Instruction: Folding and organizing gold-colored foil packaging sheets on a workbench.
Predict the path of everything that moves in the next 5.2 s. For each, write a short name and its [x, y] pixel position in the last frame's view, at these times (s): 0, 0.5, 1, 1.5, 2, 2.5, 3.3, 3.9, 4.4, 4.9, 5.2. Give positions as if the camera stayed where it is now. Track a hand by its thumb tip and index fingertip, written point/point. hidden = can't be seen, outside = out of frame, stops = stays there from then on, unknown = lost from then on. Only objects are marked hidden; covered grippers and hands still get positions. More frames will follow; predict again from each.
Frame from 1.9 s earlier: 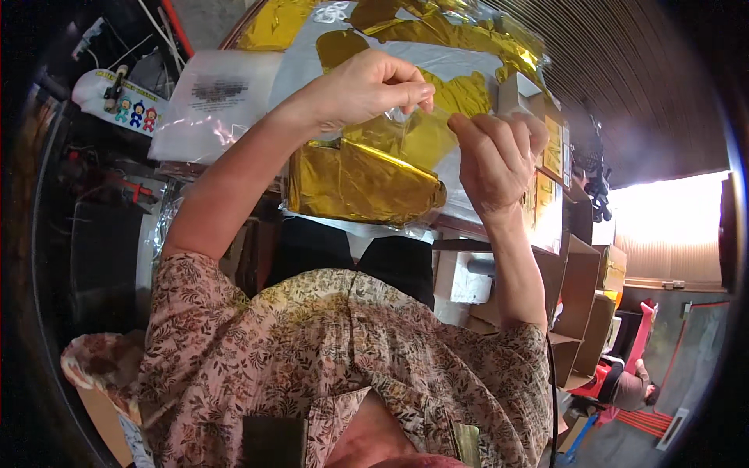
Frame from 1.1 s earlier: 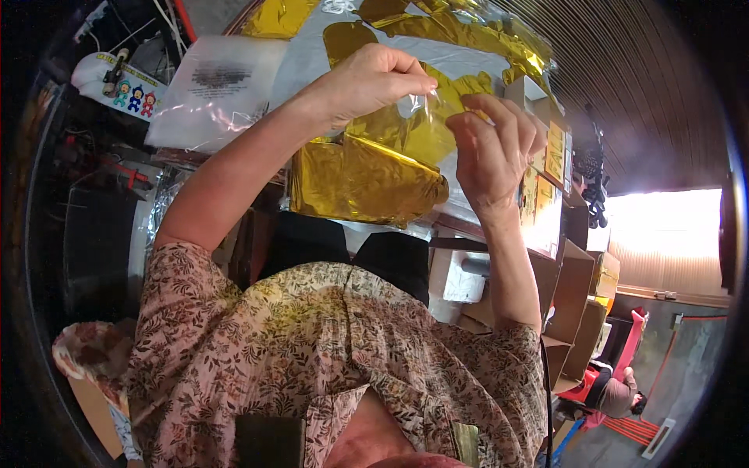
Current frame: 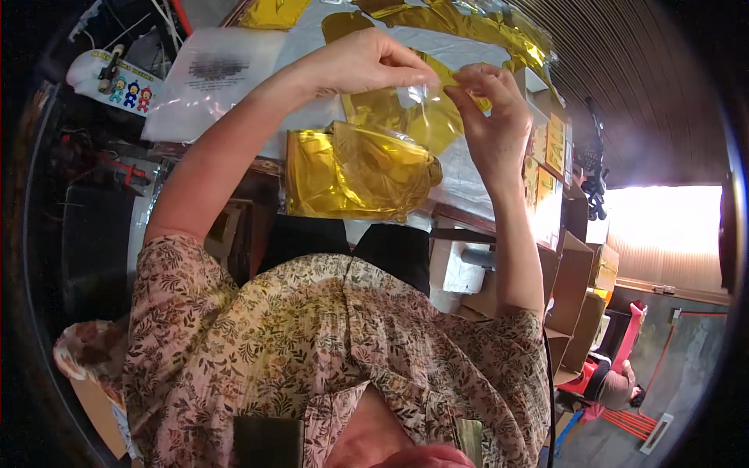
clear plastic bag with white L label: [377, 152] [368, 156] [367, 153] [365, 156] [362, 162] [365, 161] [346, 125] [345, 138] [355, 142] [355, 135] [355, 131]
gold foil letter L balloon: [360, 173] [359, 177] [359, 177] [361, 172] [355, 172] [353, 169] [329, 115] [335, 130] [339, 133] [341, 129] [343, 126]
left hand: [427, 81]/[429, 75] [424, 85]/[414, 84] [427, 76]/[413, 87] [421, 80]/[407, 93] [429, 79]/[418, 78] [445, 96]/[437, 101] [340, 150]/[361, 142] [363, 176]/[362, 109] [366, 202]/[350, 108] unknown
right hand: [453, 93]/[459, 73] [439, 93]/[441, 76] [434, 87]/[432, 78] [425, 101]/[423, 96] [418, 132]/[418, 112] [425, 108]/[433, 107] [450, 104]/[441, 109] [386, 160]/[392, 132] [455, 149]/[456, 157] [438, 101]/[458, 90] [452, 112]/[448, 114]

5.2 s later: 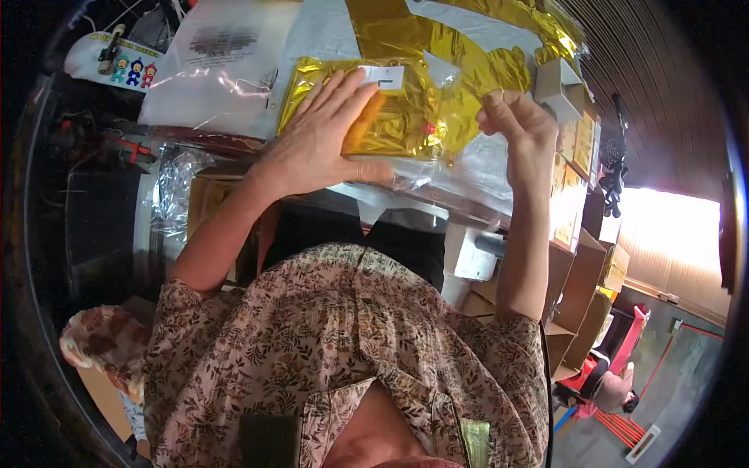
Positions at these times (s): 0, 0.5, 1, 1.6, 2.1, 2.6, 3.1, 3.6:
clear plastic bag with white L label: [377, 113] [400, 124] [390, 130] [383, 93] [419, 89] [161, 166] [137, 243] hidden
gold foil letter L balloon: [363, 108] [381, 126] [367, 120] [374, 84] [448, 83] [537, 144] [573, 98] [514, 99]
left hand: [388, 179]/[365, 81] [461, 94]/[442, 101] [497, 94]/[470, 103] [493, 183]/[472, 155] [341, 83]/[351, 79] [139, 159]/[148, 151] [132, 254]/[131, 260] [130, 237]/[116, 255]
right hand: [487, 101]/[481, 101] [510, 123]/[503, 122] [448, 139]/[443, 134] [449, 123]/[450, 110] [506, 108]/[517, 91] [584, 161]/[594, 151] [617, 149]/[608, 137] [572, 134]/[567, 134]

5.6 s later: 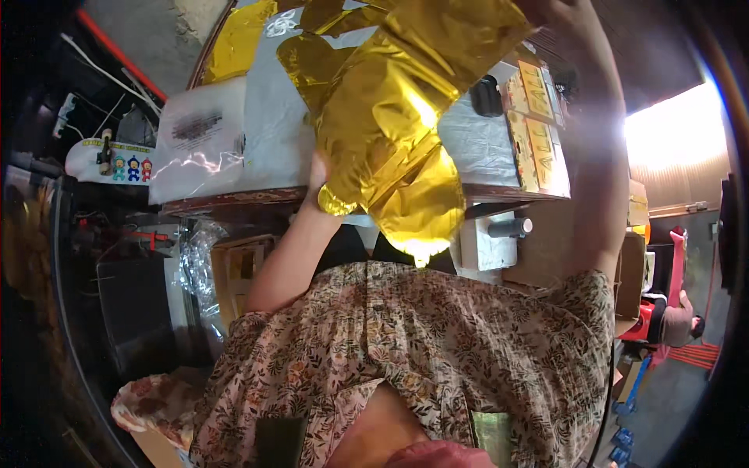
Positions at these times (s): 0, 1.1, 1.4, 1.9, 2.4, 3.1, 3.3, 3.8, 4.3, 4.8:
gold foil letter L balloon: [392, 117] [403, 24] [302, 133] [325, 140] [374, 125] [246, 27] [243, 44] [237, 51] [230, 50] [228, 53]
left hand: [318, 124]/[365, 112] [307, 67]/[364, 53] [307, 131]/[353, 104] [271, 136]/[336, 116] [311, 195]/[355, 186] [208, 62]/[212, 61] [213, 70]/[216, 72] [207, 82]/[203, 66] [222, 81]/[221, 74] [202, 53]/[202, 52]
right hand: outside outside [328, 279]/[293, 243] [441, 58]/[403, 57] outside outside outside [269, 21]/[265, 9] [245, 51]/[235, 44] [236, 53]/[236, 53]

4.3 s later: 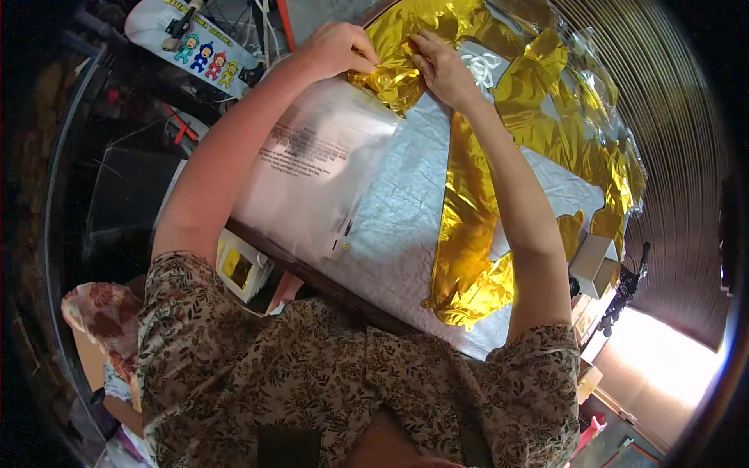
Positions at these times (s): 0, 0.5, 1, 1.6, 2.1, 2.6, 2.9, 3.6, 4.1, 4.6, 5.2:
gold foil letter L balloon: [404, 37] [401, 43] [398, 42] [406, 28] [422, 23] [395, 25] stops
gold and orange foil leaf balloon: hidden hidden hidden hidden hidden [663, 202] [577, 191] [514, 231] [513, 229] [506, 231] [504, 244]
gold foil letter A balloon: [538, 108] [538, 108] [538, 108] [538, 108] [538, 108] [538, 108] [538, 108] [533, 104] [534, 94] [522, 85] hidden
left hand: [369, 71]/[372, 59] [376, 25]/[375, 21] [368, 74]/[366, 63] outside [427, 44]/[431, 27] [495, 103]/[488, 106] [475, 173]/[480, 162] [521, 50]/[499, 33] [546, 29]/[543, 24] [552, 32]/[553, 28] [457, 209]/[461, 197]
right hand: [418, 54]/[413, 35] [408, 50]/[407, 47] [410, 54]/[407, 53] [423, 28]/[423, 33] outside [710, 171]/[702, 152] [574, 233]/[563, 236] [477, 292]/[476, 272] [475, 297]/[476, 276] [478, 294]/[475, 276] [494, 278]/[501, 261]

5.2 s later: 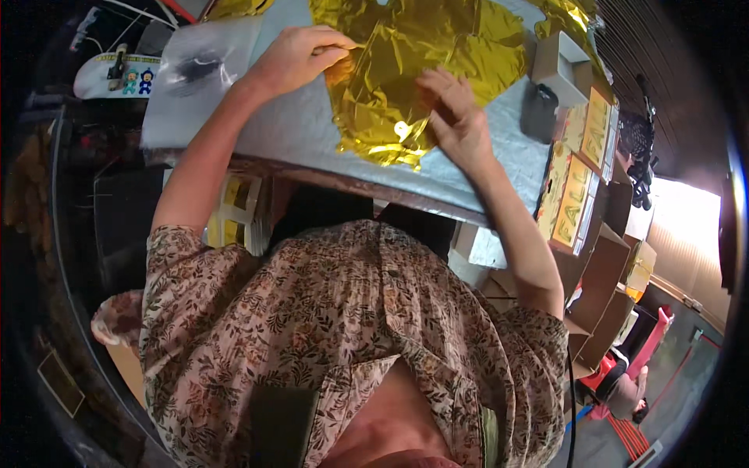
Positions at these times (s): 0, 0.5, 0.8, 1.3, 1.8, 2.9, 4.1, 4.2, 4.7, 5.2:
gold and orange foil leaf balloon: [415, 64] [416, 79] [417, 81] [413, 84] [412, 79] [410, 71] [413, 67] [413, 66] stops
left hand: [340, 53]/[345, 45] [375, 86]/[382, 69] [377, 89]/[382, 71] [378, 88]/[382, 69] [359, 68]/[358, 40] [372, 71]/[376, 42] [381, 78]/[385, 43] [390, 77]/[399, 44] [390, 81]/[404, 53] [385, 70]/[397, 50]
right hand: [432, 109]/[421, 81] [437, 121]/[408, 110] [450, 141]/[421, 136] [415, 123]/[410, 88] unknown

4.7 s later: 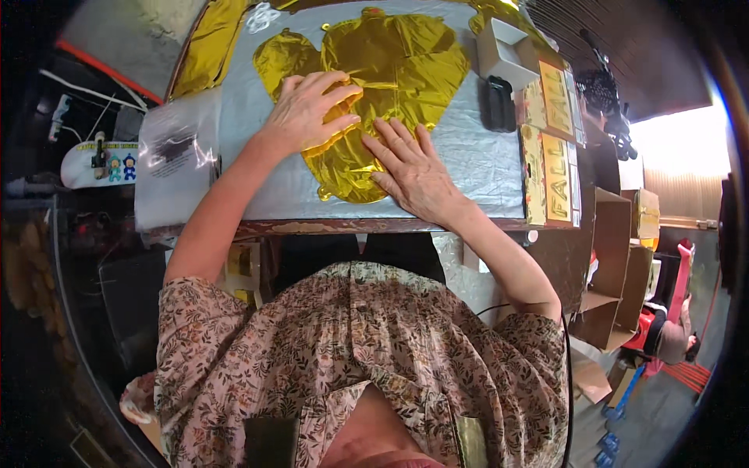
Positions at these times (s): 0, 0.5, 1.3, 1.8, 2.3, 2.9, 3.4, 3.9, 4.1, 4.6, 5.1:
gold and orange foil leaf balloon: [374, 99] [374, 96] [366, 104] [368, 101] [376, 100] [376, 100] [375, 98] [369, 100] [372, 100] [375, 98] [354, 107]
left hand: [351, 120]/[357, 89] [344, 110]/[351, 88] [411, 47]/[406, 36] [404, 34]/[413, 15] [425, 48]/[420, 37] [414, 34]/[398, 36] [409, 27]/[391, 27] [419, 33]/[396, 30] [421, 28]/[391, 33] [386, 3]/[380, 5] [325, 1]/outside
right hand: [377, 175]/[369, 137] [357, 140]/[366, 104] unknown

